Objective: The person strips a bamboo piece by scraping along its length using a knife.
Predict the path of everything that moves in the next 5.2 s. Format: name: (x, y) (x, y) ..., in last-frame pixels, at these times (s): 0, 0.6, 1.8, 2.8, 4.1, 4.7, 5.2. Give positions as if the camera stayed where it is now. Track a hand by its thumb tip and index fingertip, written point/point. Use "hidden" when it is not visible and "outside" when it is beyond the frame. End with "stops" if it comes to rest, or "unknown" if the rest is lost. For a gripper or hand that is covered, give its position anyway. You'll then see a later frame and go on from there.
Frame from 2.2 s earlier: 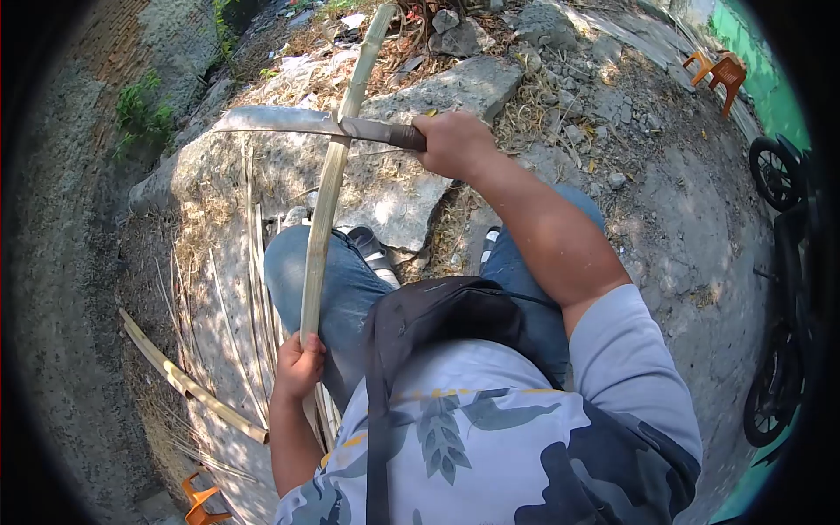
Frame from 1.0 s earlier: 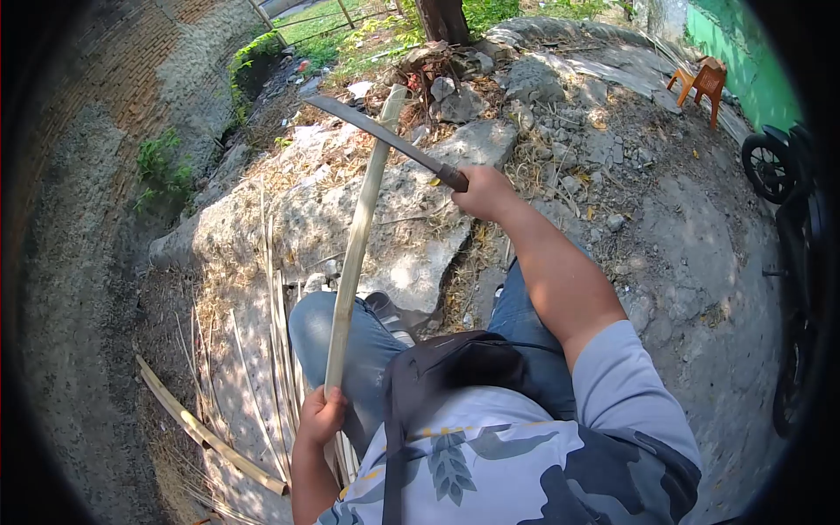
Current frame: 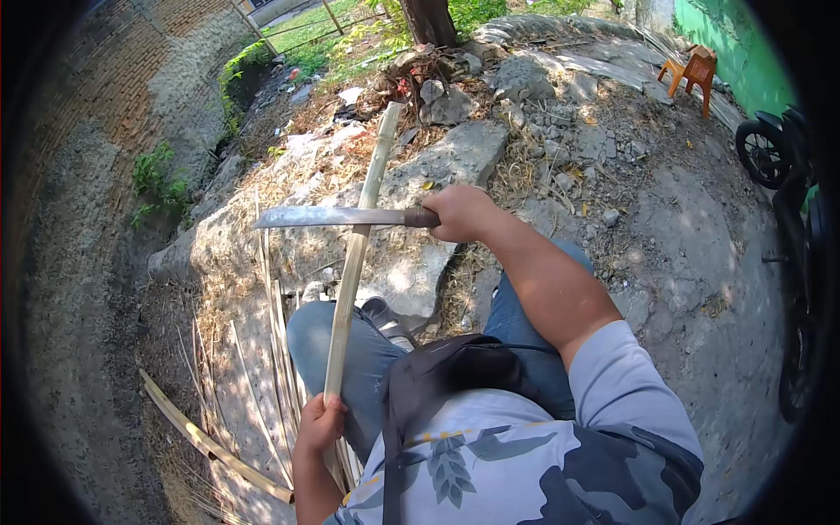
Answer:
machete with dark handle: (352, 217) (369, 183) (343, 301) (347, 245) (344, 224) (358, 190) (329, 280)
right hand: (439, 231)/(435, 224) (448, 215)/(446, 206) (422, 265)/(418, 259) (433, 235)/(428, 227) (426, 244)/(427, 234) (431, 227)/(433, 216) (415, 264)/(411, 255)

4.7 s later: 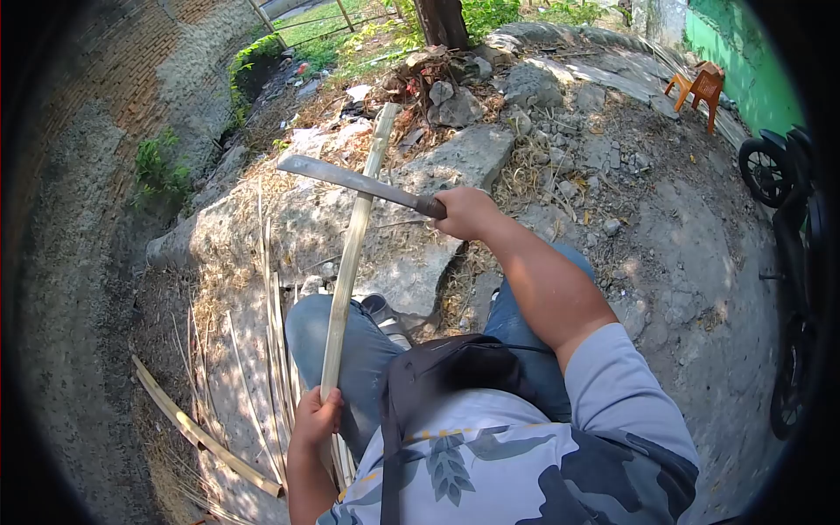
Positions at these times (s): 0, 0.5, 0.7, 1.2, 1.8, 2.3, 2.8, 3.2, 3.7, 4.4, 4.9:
machete with dark handle: (366, 185) (333, 273) (319, 307) (342, 342) (348, 335) (347, 327) stops
long pale bamboo strip: (349, 260) (356, 262) (351, 280) (367, 336) (367, 322) (365, 331) (367, 323) (367, 326) (364, 332) stops
left hand: (337, 389)/(338, 403) (335, 399)/(338, 411) (335, 416)/(327, 417) (334, 420)/(308, 404) (333, 420)/(313, 415) (314, 442)/(288, 414) unknown
right hand: (437, 226)/(439, 216) (420, 261)/(416, 252) (407, 278)/(399, 267) (409, 298)/(401, 293) (417, 284)/(407, 279) (417, 277)/(412, 272) (423, 279)/(415, 274) stops

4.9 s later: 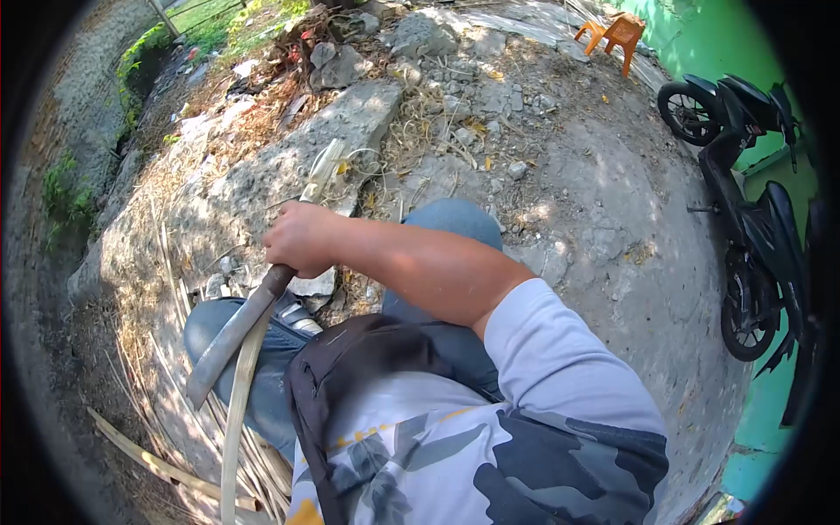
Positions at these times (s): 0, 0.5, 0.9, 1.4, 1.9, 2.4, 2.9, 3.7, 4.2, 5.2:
machete with dark handle: (236, 328) (234, 338) (234, 341) (233, 341) (233, 335) (226, 304) (206, 278) (207, 245) (221, 286) (225, 178)
long pale bamboo strip: (252, 335) (251, 350) (250, 355) (252, 348) (252, 351) (235, 322) (208, 256) (213, 271) (216, 275) (217, 258)
left hand: (338, 455)/(309, 415) (309, 513)/(272, 465) outside unknown
right hand: (303, 269)/(297, 265) (300, 272)/(293, 268) (297, 275)/(289, 271) (299, 273)/(291, 268) (298, 271)/(287, 266) (297, 241)/(286, 235) (288, 248)/(284, 236) (297, 216)/(291, 205) (302, 238)/(296, 229) (317, 189)/(316, 179)

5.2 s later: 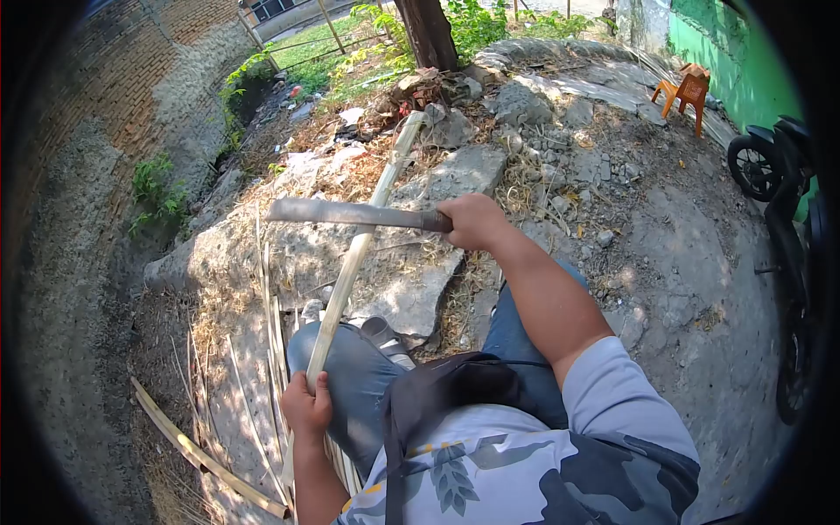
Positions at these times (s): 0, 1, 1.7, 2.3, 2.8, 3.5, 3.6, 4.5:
machete with dark handle: (364, 215) (373, 200) (397, 154) (350, 213) (350, 207) stops
long pale bamboo strip: (344, 282) (342, 274) (356, 293) (342, 286) (335, 283) (330, 287) (333, 285) (325, 282)
left hand: (324, 371)/(314, 383) (323, 365)/(314, 379) (324, 404)/(313, 420) (311, 414)/(305, 424) (308, 415)/(301, 427) (309, 417)/(302, 427) (307, 417)/(301, 425) (300, 420)/(294, 431)
right hand: (445, 239)/(445, 231) (445, 237)/(447, 228) (447, 219)/(450, 211) (437, 240)/(434, 229) (436, 243)/(433, 235) (436, 241)/(431, 236) (442, 234)/(437, 226) (438, 240)/(434, 232)

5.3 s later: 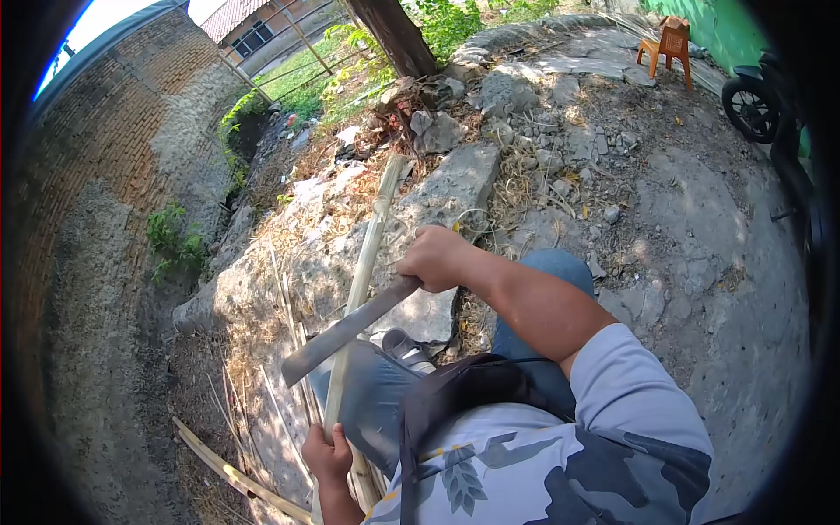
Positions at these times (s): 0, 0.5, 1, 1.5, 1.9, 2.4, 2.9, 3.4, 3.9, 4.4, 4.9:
machete with dark handle: (352, 324) (456, 146) (315, 243) (351, 179) (355, 366) (346, 194) (334, 259) (328, 294) (363, 193) (346, 344) (337, 233)
long pale bamboo strip: (354, 302) (297, 283) (332, 279) (348, 292) (367, 294) (349, 287) (337, 289) (341, 276) (379, 301) (362, 292) (333, 286)
left hand: (335, 425)/(329, 438) (314, 433)/(314, 442) (335, 413)/(333, 426) (337, 429)/(339, 443) (340, 411)/(350, 426) (333, 425)/(346, 439) (329, 428)/(341, 441) (334, 417)/(345, 430) (350, 428)/(348, 442) (346, 422)/(347, 432) (334, 426)/(336, 438)
right hand: (428, 272)/(421, 270) (442, 190)/(450, 197) (405, 260)/(410, 245) (422, 233)/(423, 222) (416, 306)/(412, 299) (422, 240)/(427, 230) (425, 255)/(425, 246) (418, 274)/(416, 265) (426, 245)/(431, 237) (422, 291)/(416, 286) (426, 254)/(424, 243)

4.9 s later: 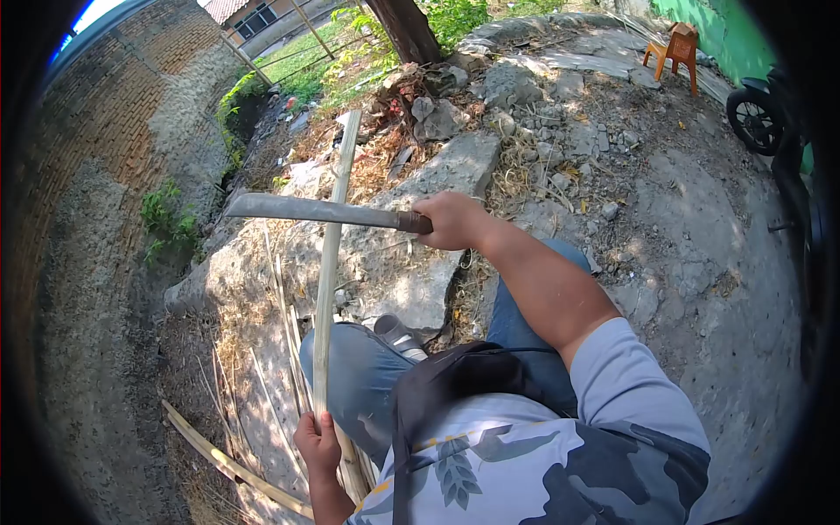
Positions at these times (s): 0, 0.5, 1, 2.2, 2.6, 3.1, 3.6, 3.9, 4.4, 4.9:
machete with dark handle: (335, 213) (336, 292) (337, 239) (343, 304) (345, 302) (343, 301) (343, 300) (341, 303) (340, 303) (320, 296)
long pale bamboo strip: (328, 268) (343, 268) (348, 281) (368, 279) (369, 279) (370, 280) (368, 280) (367, 280) (350, 283) (345, 283)
left hand: (324, 411)/(326, 424) (332, 407)/(332, 418) (335, 412)/(334, 423) (345, 409)/(341, 422) stops
right hand: (424, 238)/(422, 227) (424, 262)/(416, 255) (425, 251)/(423, 240) (424, 276)/(416, 270) (426, 275)/(417, 269) (426, 275)/(418, 271) (425, 275)/(416, 270) (423, 273)/(414, 268) (420, 274)/(413, 267) (407, 272)/(406, 266)

